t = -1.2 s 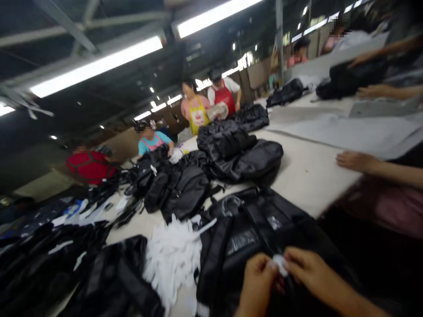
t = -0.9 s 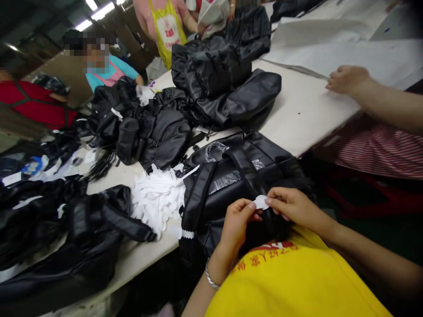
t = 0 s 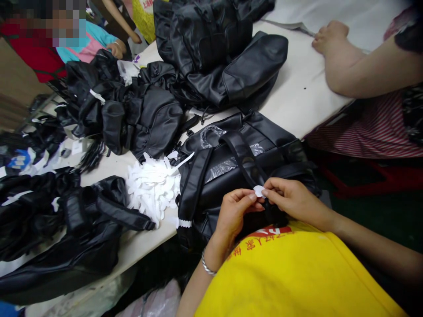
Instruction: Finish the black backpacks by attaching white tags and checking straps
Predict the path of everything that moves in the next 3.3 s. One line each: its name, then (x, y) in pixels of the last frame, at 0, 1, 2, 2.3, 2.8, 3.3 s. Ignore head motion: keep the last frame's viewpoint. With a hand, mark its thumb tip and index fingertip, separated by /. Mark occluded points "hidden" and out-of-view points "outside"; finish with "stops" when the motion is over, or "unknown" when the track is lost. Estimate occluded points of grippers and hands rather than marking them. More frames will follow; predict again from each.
white tag: (259, 191) (261, 199) (265, 197) (268, 198) (264, 195) (271, 190)
left hand: (257, 196)/(259, 196) (257, 204)/(254, 213) (259, 201)/(259, 210) (260, 202)/(258, 212) (256, 194)/(255, 191) (270, 192)/(267, 184)
right hand: (264, 191)/(265, 197) (267, 196)/(272, 206) (271, 194)/(274, 202) (275, 196)/(277, 203) (274, 197)/(275, 199) (281, 201)/(277, 197)

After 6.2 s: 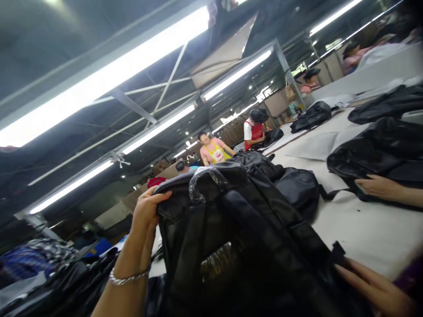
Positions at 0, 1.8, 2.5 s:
black backpack: (238, 251) (228, 264) (327, 259)
left hand: (174, 195)/(169, 189) (192, 211)/(187, 209) (266, 200)/(267, 199)

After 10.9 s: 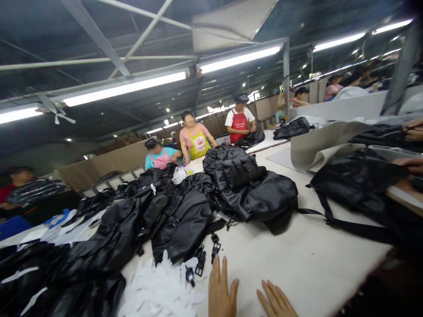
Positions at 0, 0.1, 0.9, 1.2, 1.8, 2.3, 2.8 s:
black backpack: (184, 222) (184, 222) (184, 222) (184, 222) (184, 222) (189, 213) (193, 214)
left hand: (230, 281)/(225, 261) (234, 273)/(229, 256) (240, 278)/(232, 260) (240, 279)/(231, 260) (187, 242)/(177, 239) (173, 220)/(170, 221) (193, 203)/(190, 203)

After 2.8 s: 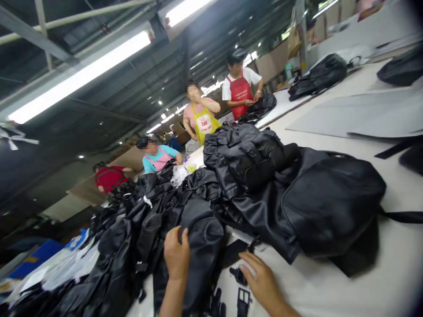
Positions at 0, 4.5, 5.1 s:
black backpack: (193, 247) (160, 300) (160, 300)

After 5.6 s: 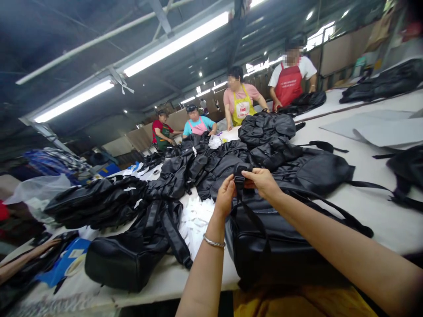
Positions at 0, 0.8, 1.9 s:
black backpack: (294, 238) (287, 193) (311, 250)
left hand: (235, 185)/(237, 180) (250, 203)/(248, 209) (254, 207)/(252, 207)
right hand: (241, 174)/(246, 177) (248, 187)/(253, 190) (255, 189)/(258, 195)

